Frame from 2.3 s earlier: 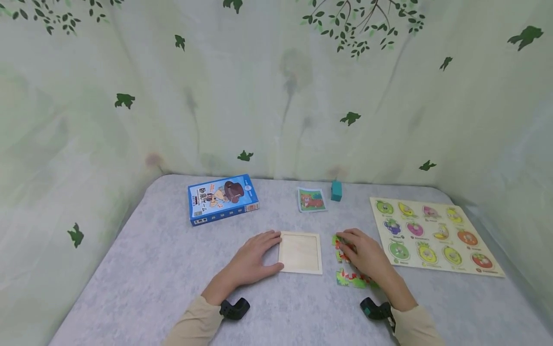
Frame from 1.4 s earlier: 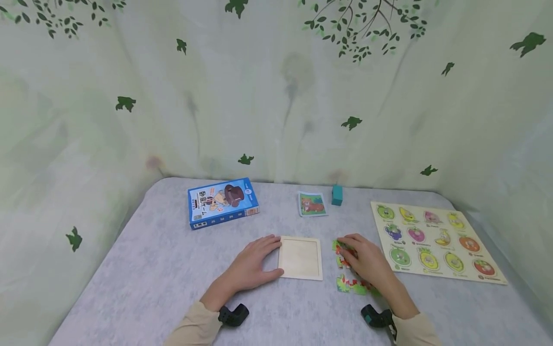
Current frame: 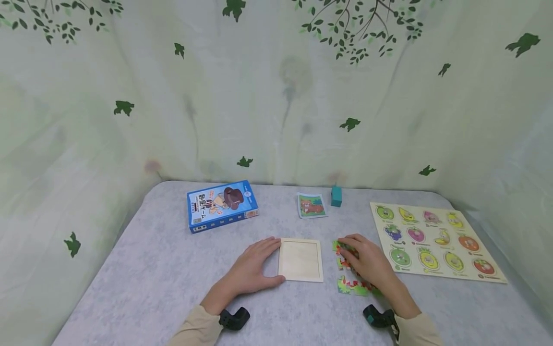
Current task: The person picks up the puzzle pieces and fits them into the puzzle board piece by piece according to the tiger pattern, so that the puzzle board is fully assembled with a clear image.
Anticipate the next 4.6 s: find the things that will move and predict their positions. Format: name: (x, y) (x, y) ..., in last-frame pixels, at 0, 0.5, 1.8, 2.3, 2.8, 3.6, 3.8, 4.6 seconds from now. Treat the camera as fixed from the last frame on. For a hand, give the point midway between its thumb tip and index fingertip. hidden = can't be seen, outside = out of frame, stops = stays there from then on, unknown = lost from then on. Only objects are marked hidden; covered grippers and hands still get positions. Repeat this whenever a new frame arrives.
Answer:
green and orange corner puzzle piece: (338, 247) (337, 247) (327, 246) (320, 245) (317, 243) (313, 243) (310, 245) (306, 245)
right hand: (330, 247) (329, 246) (320, 247) (314, 245) (310, 242) (305, 243) (303, 244) (298, 245)

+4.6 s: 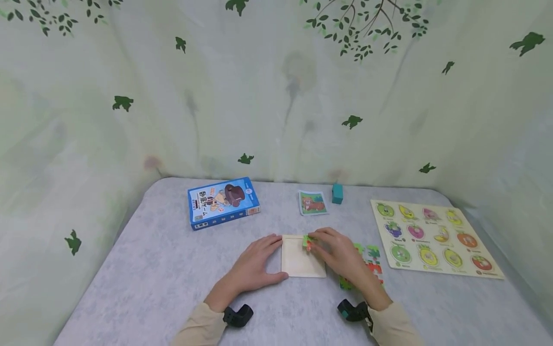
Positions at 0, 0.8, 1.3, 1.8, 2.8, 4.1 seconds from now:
green and orange corner puzzle piece: (308, 242) (298, 242) (293, 244) stops
right hand: (300, 242) (291, 241) (286, 243) stops

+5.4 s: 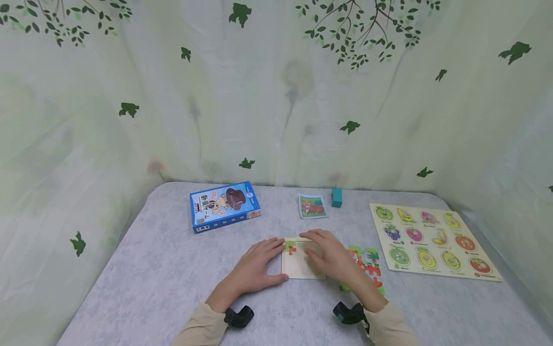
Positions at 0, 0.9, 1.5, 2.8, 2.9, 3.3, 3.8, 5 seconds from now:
right hand: (295, 244) (309, 242) (320, 240) (338, 242) (339, 242) (343, 246) (346, 250) (347, 253)

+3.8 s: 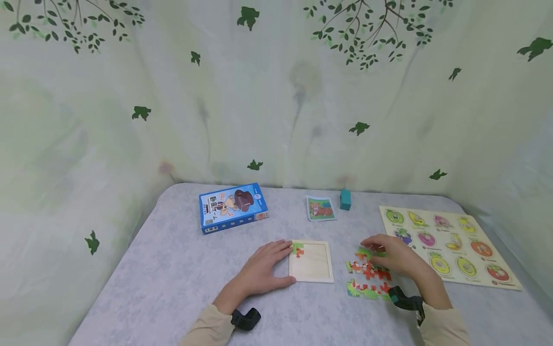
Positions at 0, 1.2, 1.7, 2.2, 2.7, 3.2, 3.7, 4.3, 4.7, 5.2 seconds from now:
green and orange edge puzzle piece: (364, 254) (364, 254) (363, 253) (363, 252) (360, 250) (354, 249) (344, 246) (328, 249) (317, 249) (308, 248)
right hand: (355, 253) (356, 257) (357, 258) (356, 256) (353, 253) (348, 251) (337, 249) (322, 252) (311, 252) (306, 250)

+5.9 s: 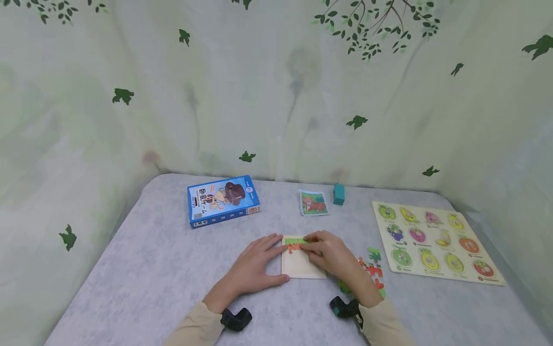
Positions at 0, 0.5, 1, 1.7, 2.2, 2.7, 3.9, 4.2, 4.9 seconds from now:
right hand: (295, 249) (295, 250) (295, 250) (294, 248) (295, 249) (304, 249) (333, 246) (339, 247) (357, 250)

